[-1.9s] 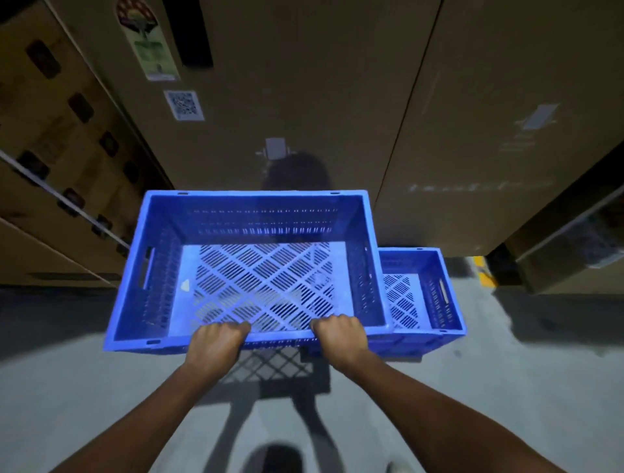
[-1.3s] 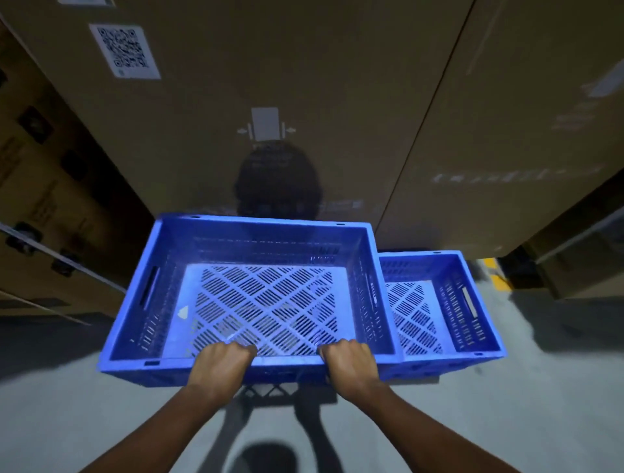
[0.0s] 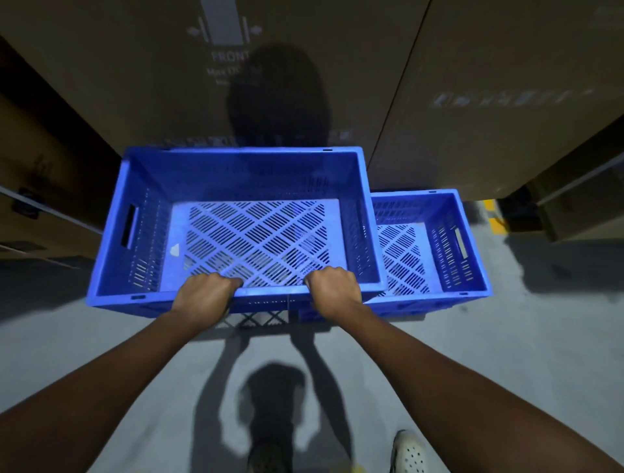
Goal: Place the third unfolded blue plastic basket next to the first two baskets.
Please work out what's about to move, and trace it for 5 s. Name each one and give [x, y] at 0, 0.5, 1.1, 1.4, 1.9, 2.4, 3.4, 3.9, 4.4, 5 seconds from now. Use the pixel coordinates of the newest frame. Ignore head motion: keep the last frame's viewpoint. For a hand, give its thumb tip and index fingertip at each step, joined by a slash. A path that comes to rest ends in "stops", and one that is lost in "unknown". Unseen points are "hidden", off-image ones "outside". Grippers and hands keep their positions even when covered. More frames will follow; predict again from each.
blue plastic basket: [242, 232] [290, 234] [341, 231] [364, 230] [388, 229] [401, 224] stops
left hand: [227, 297]/[235, 285] [279, 295]/[285, 286] [338, 285]/[344, 280] [367, 282]/[374, 277] [398, 279]/[403, 274] [400, 270]/[375, 265] [580, 156]/[438, 121] unknown
right hand: [319, 290]/[311, 284] [370, 288]/[361, 281] [429, 282]/[418, 276] [458, 279]/[445, 275] [489, 276]/[472, 272] [443, 293]/[433, 277] [511, 306]/[562, 165] unknown

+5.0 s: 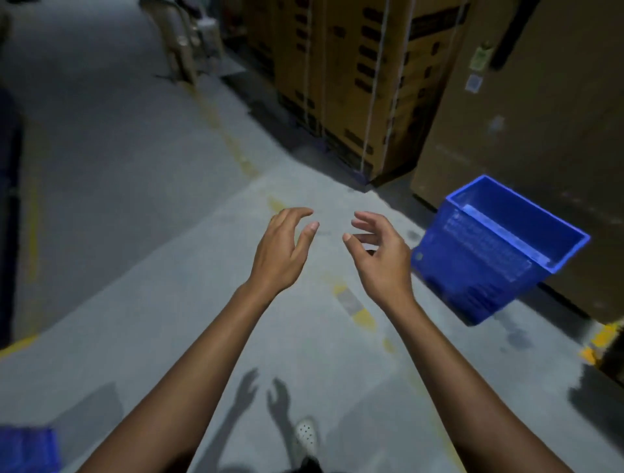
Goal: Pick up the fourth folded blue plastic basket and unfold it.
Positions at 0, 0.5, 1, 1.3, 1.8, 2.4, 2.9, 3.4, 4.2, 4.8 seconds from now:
blue plastic basket with dusty grey bottom: [24, 451] [24, 451] [24, 451] [24, 451] [24, 451] outside outside outside outside outside
left hand: [313, 221]/[313, 213] [30, 465]/[36, 445] unknown
right hand: [347, 233]/[356, 212] [116, 457]/[114, 422] outside outside outside outside outside outside outside outside

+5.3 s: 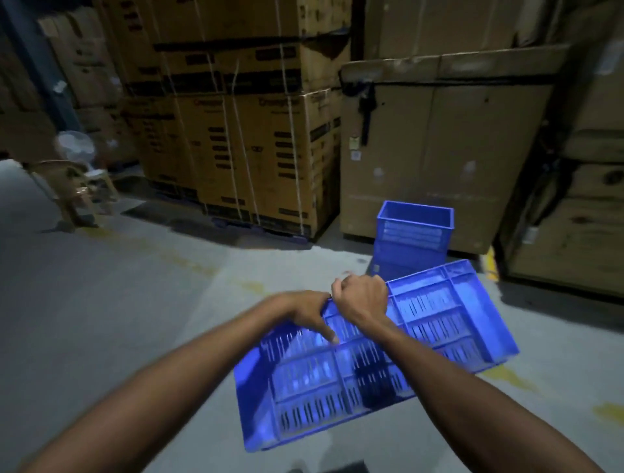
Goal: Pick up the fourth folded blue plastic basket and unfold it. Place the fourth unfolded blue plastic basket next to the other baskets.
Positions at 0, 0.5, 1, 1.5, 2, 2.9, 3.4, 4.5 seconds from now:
blue plastic basket with dusty grey bottom: [371, 356] [387, 278] [385, 245] [409, 209] [403, 180] [383, 191] [369, 203] [400, 210]
left hand: [340, 341]/[333, 314] [374, 242]/[363, 234] [371, 215]/[372, 209] [409, 185]/[407, 180] [394, 177]/[394, 175] [375, 182]/[376, 182] [366, 191]/[367, 192] [393, 196]/[397, 197]
right hand: [340, 278]/[351, 292] [373, 220]/[394, 228] [381, 209]/[399, 203] [423, 192]/[428, 186] [413, 171]/[411, 172] [394, 183]/[393, 184] [384, 192]/[383, 193] [413, 198]/[413, 199]

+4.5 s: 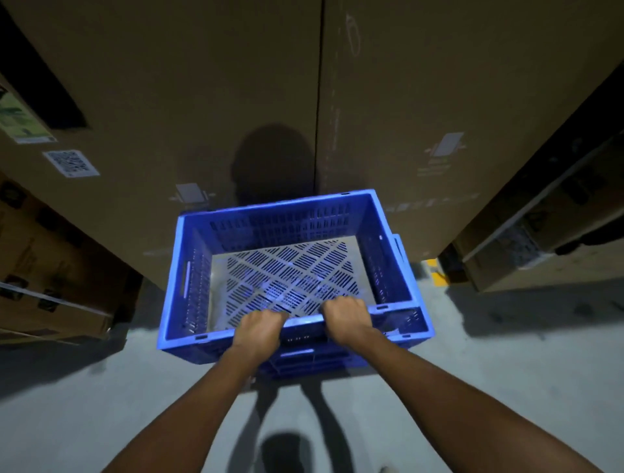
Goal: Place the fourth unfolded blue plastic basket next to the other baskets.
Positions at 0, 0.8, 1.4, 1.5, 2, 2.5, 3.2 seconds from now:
blue plastic basket with dusty grey bottom: [287, 275] [281, 284] [341, 275] [341, 275] [345, 275] [341, 273] [333, 276]
left hand: [269, 329]/[280, 318] [263, 344]/[270, 333] [330, 333]/[334, 322] [330, 334]/[335, 322] [356, 336]/[331, 321] [315, 312]/[296, 324] [257, 307]/[257, 317]
right hand: [333, 319]/[329, 315] [325, 333]/[323, 326] [386, 326]/[385, 317] [387, 325]/[386, 316] [373, 341]/[373, 321] [340, 334]/[338, 320] [270, 342]/[275, 331]

